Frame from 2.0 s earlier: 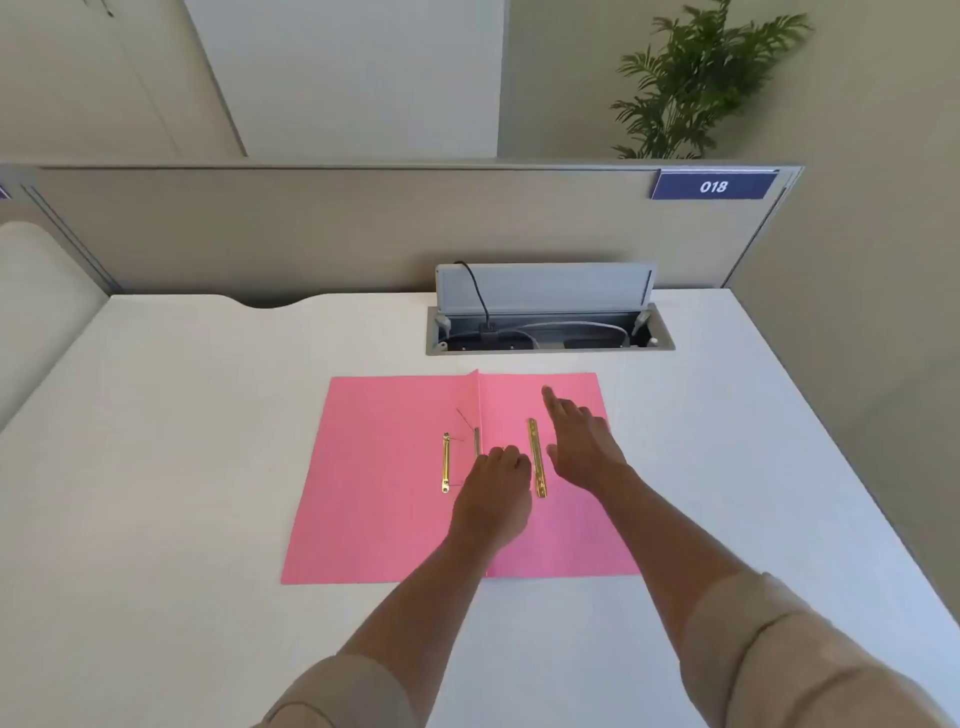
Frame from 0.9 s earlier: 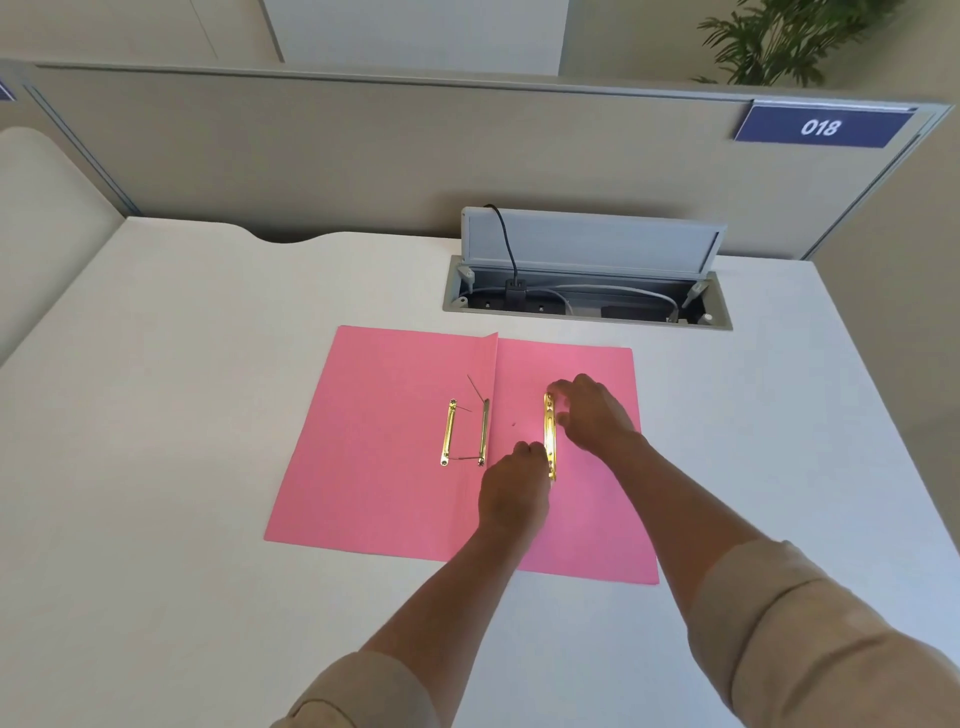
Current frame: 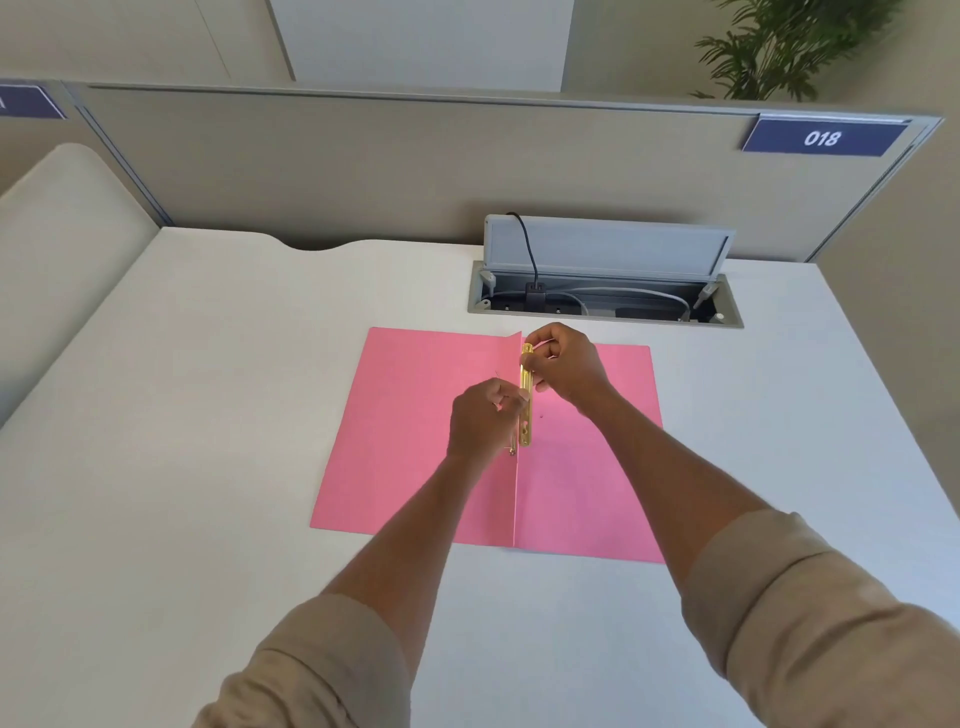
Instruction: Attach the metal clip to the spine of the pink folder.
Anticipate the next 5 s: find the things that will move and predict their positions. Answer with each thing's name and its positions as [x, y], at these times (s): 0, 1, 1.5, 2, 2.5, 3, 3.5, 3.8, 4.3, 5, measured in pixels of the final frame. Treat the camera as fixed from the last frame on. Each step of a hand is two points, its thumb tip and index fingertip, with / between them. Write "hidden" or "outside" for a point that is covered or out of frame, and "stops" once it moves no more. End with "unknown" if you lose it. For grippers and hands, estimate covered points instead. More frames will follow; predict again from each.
gold metal clip bar: [526, 395] [482, 417] [490, 418] [494, 417] [496, 420] [497, 417] [499, 419] [504, 420] [507, 421] [511, 424]
left hand: [519, 395]/[521, 401] [479, 417]/[485, 422] [490, 418]/[494, 423] [491, 418]/[494, 424] [494, 419]/[495, 428] [493, 416]/[497, 423] [494, 418]/[500, 425] [500, 419]/[502, 423] [504, 423]/[508, 423] [513, 427]/[504, 431]
right hand: [527, 363]/[532, 351] [504, 460]/[498, 451] [509, 454]/[499, 452] [521, 439]/[511, 430] [506, 386]/[501, 370] [503, 396]/[495, 393] [505, 397]/[497, 392] [526, 404]/[516, 401] [517, 442]/[514, 443] [527, 452]/[524, 454]

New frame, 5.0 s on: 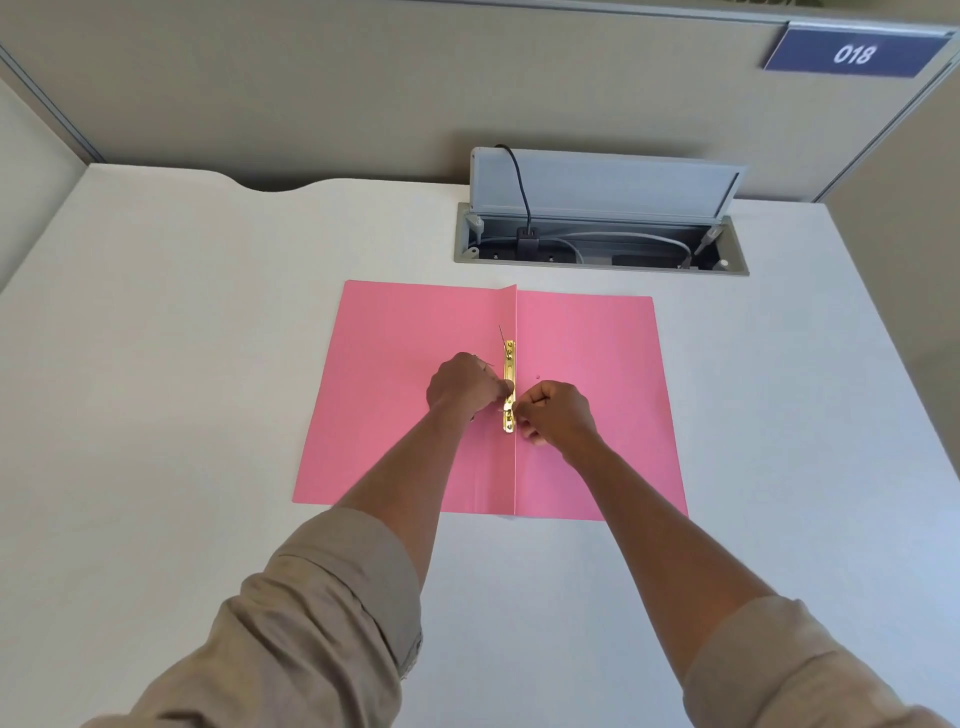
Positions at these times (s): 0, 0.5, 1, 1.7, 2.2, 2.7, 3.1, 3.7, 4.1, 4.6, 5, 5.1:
left hand: [511, 388]/[500, 393] [514, 388]/[498, 386] [513, 384]/[493, 374] [510, 382]/[491, 374] [510, 381]/[490, 374] [511, 381]/[491, 373] [511, 382]/[491, 372] [508, 382]/[507, 356] [503, 379]/[509, 368] [500, 378]/[507, 372] [504, 379]/[510, 357] [503, 378]/[510, 355]
right hand: [526, 414]/[522, 416] [544, 402]/[535, 401] [520, 342]/[518, 341] [518, 347]/[518, 346] [516, 345]/[516, 345] [503, 347]/[504, 346] [519, 347]/[521, 348] [515, 347]/[516, 345] stops

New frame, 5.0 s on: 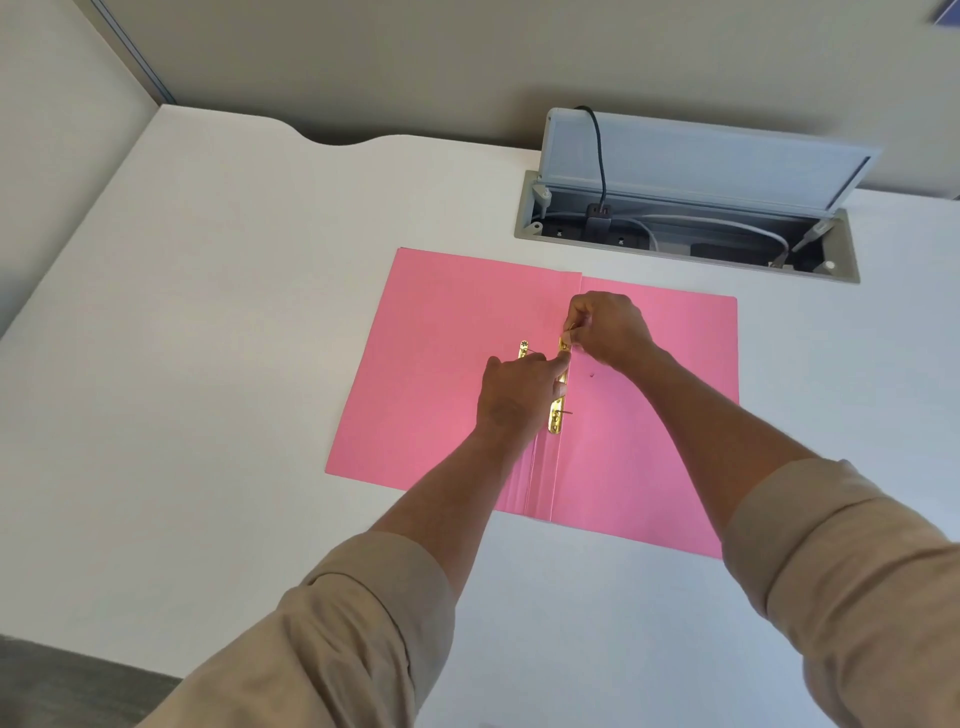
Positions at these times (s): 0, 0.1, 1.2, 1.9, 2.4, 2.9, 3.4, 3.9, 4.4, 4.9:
left hand: [555, 373]/[563, 349] [554, 372]/[563, 347] [550, 373]/[560, 365] [553, 398]/[561, 358] [547, 399]/[559, 363] [550, 401]/[560, 363] [557, 410]/[564, 359] [564, 411]/[564, 360] [557, 412]/[561, 365] [555, 408]/[561, 365]
right hand: [569, 339]/[570, 338] [563, 340]/[566, 339] [583, 337]/[588, 331] [569, 415]/[576, 423] [585, 432]/[567, 427] [569, 443]/[552, 431] [568, 448]/[552, 434] [566, 446]/[548, 435] [576, 447]/[555, 432] [584, 448]/[561, 434]

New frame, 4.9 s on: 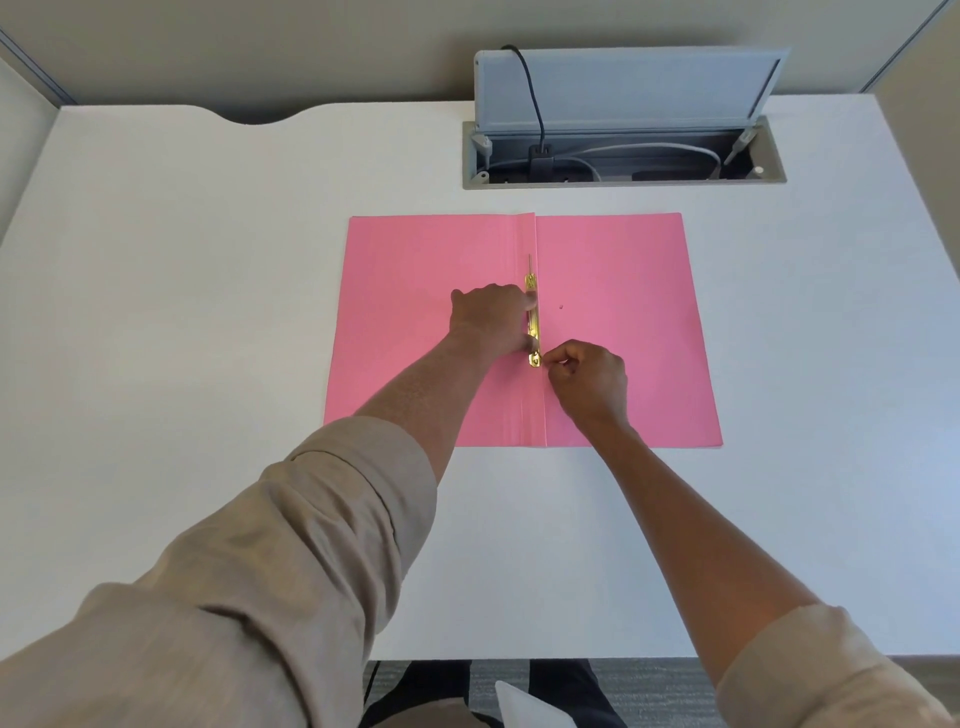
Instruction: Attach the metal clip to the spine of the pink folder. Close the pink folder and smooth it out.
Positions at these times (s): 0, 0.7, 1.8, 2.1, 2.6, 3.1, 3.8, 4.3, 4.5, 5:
left hand: [532, 342]/[530, 302] [532, 340]/[532, 298] [537, 346]/[530, 306] [537, 346]/[531, 304] [538, 345]/[531, 303] [538, 346]/[531, 302] [471, 315]/[472, 285] [399, 315]/[352, 298] [389, 306]/[343, 292] [355, 296]/[330, 305]
right hand: [566, 372]/[542, 364] [562, 374]/[538, 365] [547, 380]/[532, 369] [551, 383]/[534, 371] [559, 386]/[546, 377] [567, 376]/[561, 368] [590, 330]/[620, 289] stops

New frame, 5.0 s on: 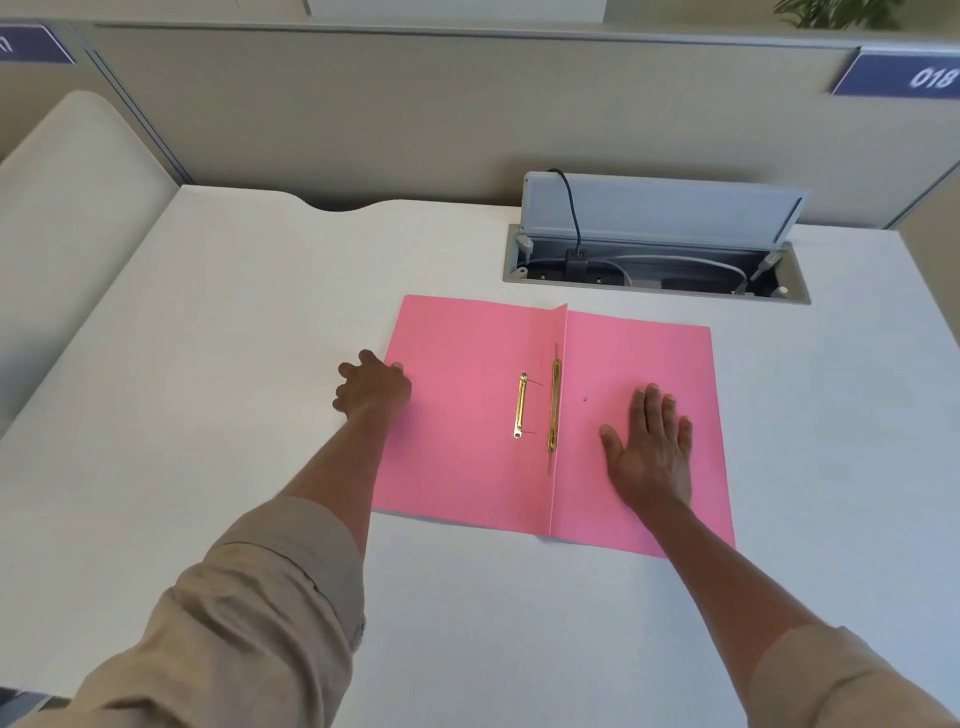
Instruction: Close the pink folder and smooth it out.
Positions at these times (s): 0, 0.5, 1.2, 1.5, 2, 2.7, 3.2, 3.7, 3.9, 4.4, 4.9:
pink folder: [546, 420] [544, 419] [621, 432] [651, 436] [646, 432] [634, 439] [646, 441] [640, 442] [642, 445] [627, 422] [558, 389]
left hand: [393, 366]/[369, 371] [396, 331]/[376, 354] [606, 304]/[596, 304] [715, 366]/[692, 368] [747, 432]/[729, 423] [723, 449]/[698, 410] [652, 411]/[645, 405] [558, 416]/[534, 413] [564, 415]/[560, 435] [546, 393]/[537, 396] [471, 365]/[459, 367]
right hand: [611, 427]/[647, 392] [609, 426]/[646, 392] [651, 435]/[686, 398] [692, 448]/[725, 410] [746, 442]/[760, 407] [760, 448]/[776, 410] [736, 439]/[753, 407] [699, 442]/[726, 416] [700, 445]/[734, 418] [691, 424]/[724, 399] [625, 384]/[644, 351]

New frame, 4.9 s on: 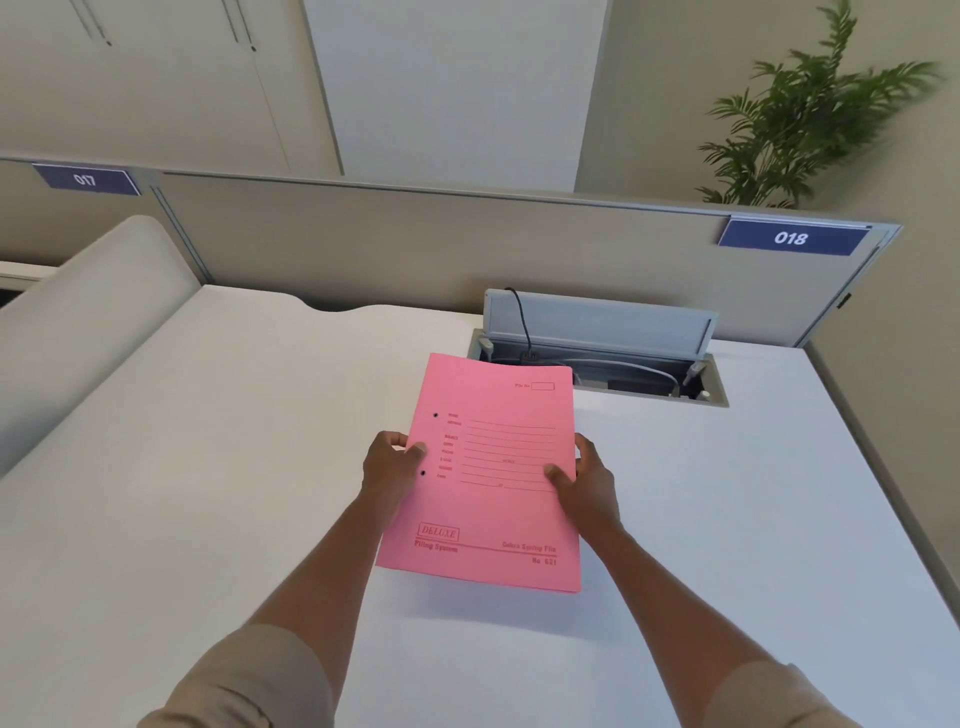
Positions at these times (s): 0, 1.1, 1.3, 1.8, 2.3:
pink folder: [490, 468] [393, 362] stops
left hand: [417, 443]/[408, 446] [336, 358]/[336, 358] [341, 366]/[336, 363] [343, 366]/[340, 357] [383, 380]/[378, 349]
right hand: [550, 466]/[568, 439] [440, 370]/[449, 354] [442, 373]/[452, 358] [444, 377]/[452, 366] [416, 381]/[441, 358]

